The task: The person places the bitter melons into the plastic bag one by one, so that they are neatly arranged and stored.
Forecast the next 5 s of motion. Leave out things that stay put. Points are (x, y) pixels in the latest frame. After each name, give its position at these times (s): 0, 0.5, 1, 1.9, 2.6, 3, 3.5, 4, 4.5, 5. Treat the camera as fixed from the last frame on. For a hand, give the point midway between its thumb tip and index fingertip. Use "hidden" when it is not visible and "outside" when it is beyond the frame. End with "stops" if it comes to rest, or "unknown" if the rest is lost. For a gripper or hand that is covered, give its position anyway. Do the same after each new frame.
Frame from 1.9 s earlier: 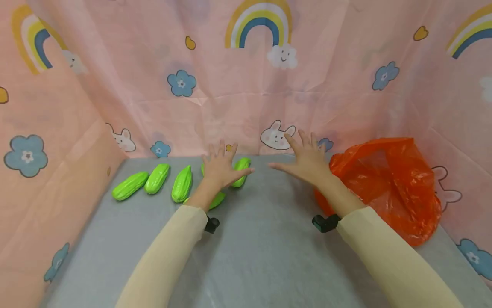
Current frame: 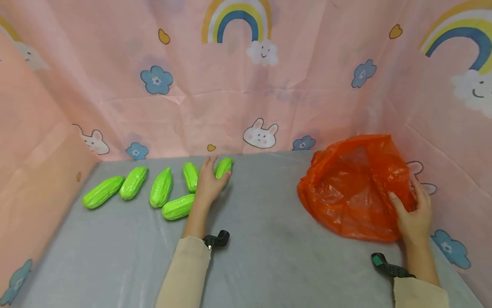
red plastic bag: (355, 187) (338, 185) (326, 184) stops
green bitter melon: (223, 169) (223, 169) (226, 172) (226, 171) (227, 170) (235, 165) (247, 163) (265, 170) (269, 173) (274, 163)
left hand: (231, 164) (232, 168) (235, 171) (236, 171) (234, 169) (243, 165) (255, 162) (265, 164) (275, 167) (278, 155)
right hand: (408, 184) (396, 182) (379, 182) (364, 187) (365, 183) (367, 183) stops

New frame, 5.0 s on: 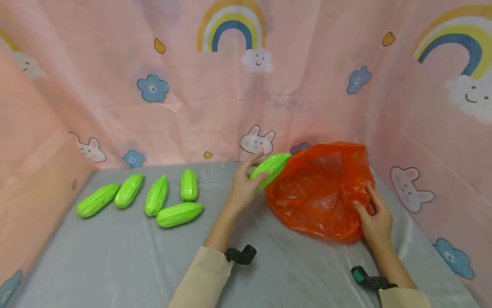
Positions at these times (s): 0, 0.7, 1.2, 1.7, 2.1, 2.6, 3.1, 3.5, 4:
green bitter melon: (269, 170) (284, 170) (288, 179) (289, 180) (291, 182) (292, 184) (292, 186) stops
left hand: (274, 162) (293, 165) (298, 173) (300, 175) (300, 178) (303, 180) (303, 182) stops

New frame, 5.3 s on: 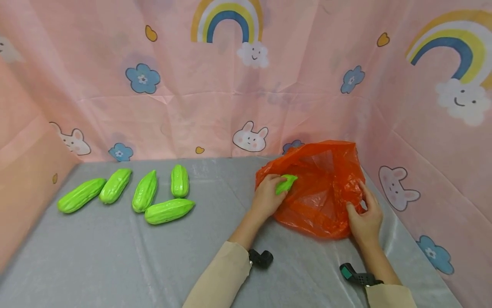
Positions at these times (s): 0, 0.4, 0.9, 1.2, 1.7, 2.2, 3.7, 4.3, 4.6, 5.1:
green bitter melon: (284, 185) (282, 184) (282, 185) (283, 184) (286, 184) (304, 188) (316, 204) stops
left hand: (294, 184) (292, 183) (293, 184) (293, 184) (296, 184) (315, 189) (318, 192) (285, 189) (265, 192) (222, 194)

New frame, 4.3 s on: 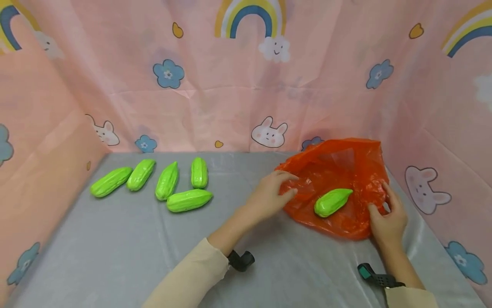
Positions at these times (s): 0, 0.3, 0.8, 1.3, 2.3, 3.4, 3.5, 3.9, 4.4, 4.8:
green bitter melon: (189, 200) (189, 200) (189, 200) (189, 200) (190, 199) (191, 199) (191, 198) (193, 194) (204, 194) (218, 189)
left hand: (304, 184) (282, 187) (240, 186) (207, 182) (204, 195) (206, 199) (206, 198) (206, 194) (217, 189) (232, 183)

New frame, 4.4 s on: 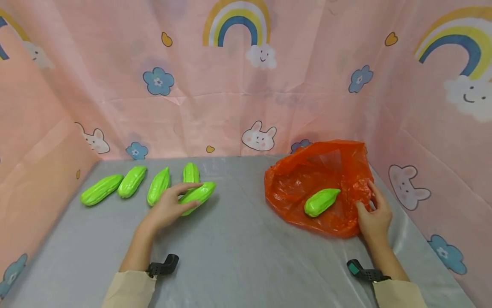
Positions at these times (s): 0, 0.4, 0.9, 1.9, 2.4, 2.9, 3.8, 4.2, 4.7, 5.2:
green bitter melon: (196, 198) (210, 192) (227, 185) (281, 175) (296, 182) (301, 176) (307, 191) stops
left hand: (209, 192) (223, 186) (240, 180) (292, 170) (308, 177) (313, 168) (318, 183) (315, 184) (314, 182) (317, 186)

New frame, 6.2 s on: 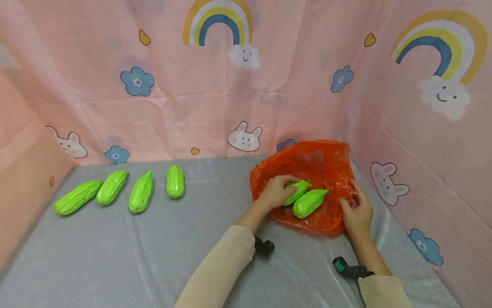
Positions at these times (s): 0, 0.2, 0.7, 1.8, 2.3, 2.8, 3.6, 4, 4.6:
left hand: (305, 184) (305, 184) (303, 180) (288, 173) (273, 171) (243, 167) (209, 163) (203, 165) (195, 168)

